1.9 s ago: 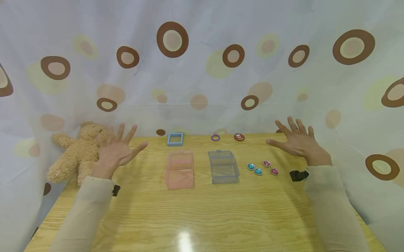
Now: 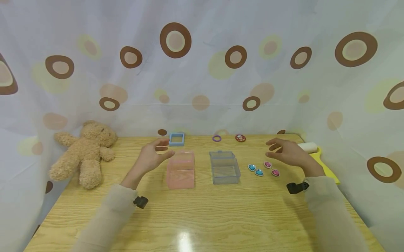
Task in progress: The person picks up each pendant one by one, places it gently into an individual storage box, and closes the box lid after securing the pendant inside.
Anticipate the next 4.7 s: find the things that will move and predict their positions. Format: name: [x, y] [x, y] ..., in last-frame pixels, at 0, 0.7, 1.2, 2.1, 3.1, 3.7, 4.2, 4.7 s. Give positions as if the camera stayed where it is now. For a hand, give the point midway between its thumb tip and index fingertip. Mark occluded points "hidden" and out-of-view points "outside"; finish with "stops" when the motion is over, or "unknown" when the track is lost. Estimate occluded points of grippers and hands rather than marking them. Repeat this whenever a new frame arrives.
blue gem pendant: [259, 172] [259, 172] [259, 172] [259, 172] [259, 173] [255, 165] [243, 161] [230, 164]
left hand: [179, 145] [200, 153] [213, 161] [222, 167] stops
right hand: [268, 148] [264, 155] [262, 160] [261, 170] [260, 172] [257, 164] [245, 161] [233, 163]

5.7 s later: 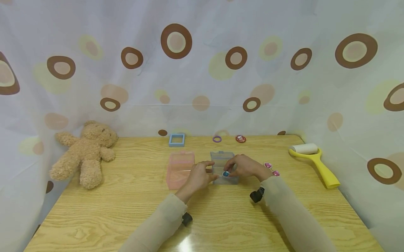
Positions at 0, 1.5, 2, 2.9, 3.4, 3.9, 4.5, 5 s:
blue gem pendant: [252, 169] [252, 169] [252, 169] [252, 168] [251, 168] [249, 164] [240, 161] [229, 165]
right hand: [230, 172] [247, 159] [252, 162] [252, 166] [251, 166] [250, 163] [241, 161] [232, 165]

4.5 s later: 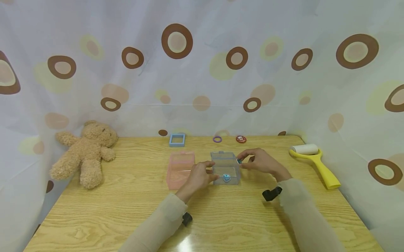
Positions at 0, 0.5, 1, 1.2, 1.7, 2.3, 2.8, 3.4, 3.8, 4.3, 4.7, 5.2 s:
blue gem pendant: [240, 161] [230, 165] [228, 170] stops
left hand: [221, 168] [222, 167] [222, 168] [222, 168] [221, 168] [220, 166] [206, 163] [184, 161] [177, 164] [175, 168] stops
right hand: [241, 161] [232, 165] [230, 169] [230, 170] [230, 170] [236, 162] [246, 157] [258, 155] [266, 158] [268, 162] [268, 164] [267, 165]

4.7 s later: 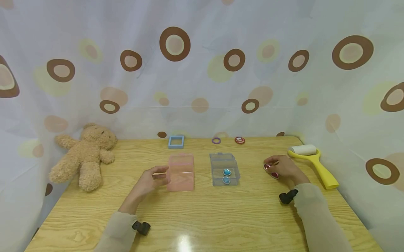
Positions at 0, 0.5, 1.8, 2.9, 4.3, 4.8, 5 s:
pink gem pendant: [267, 167] [267, 166] [257, 158] [227, 160] [190, 172] [185, 176] [184, 177]
right hand: [266, 165] [266, 166] [257, 158] [229, 160] [193, 172] [189, 176] [189, 176]

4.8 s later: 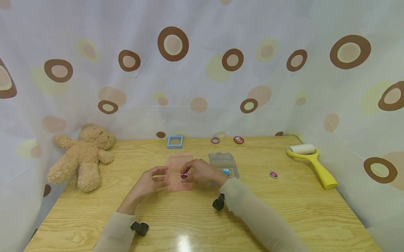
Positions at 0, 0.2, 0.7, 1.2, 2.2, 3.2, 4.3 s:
right hand: [188, 176] [188, 176] [187, 177] [188, 175] [211, 163] [247, 156] [273, 170]

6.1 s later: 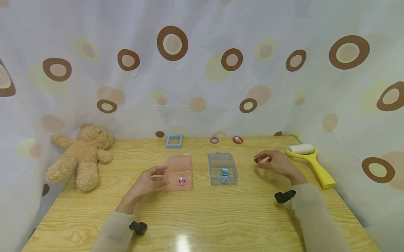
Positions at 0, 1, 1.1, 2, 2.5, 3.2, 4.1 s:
pink gem pendant: [257, 160] [220, 158] [217, 159] [188, 167] [181, 173] [180, 177] [182, 180]
right hand: [258, 160] [223, 159] [220, 159] [192, 167] [186, 174] [185, 177] [187, 171]

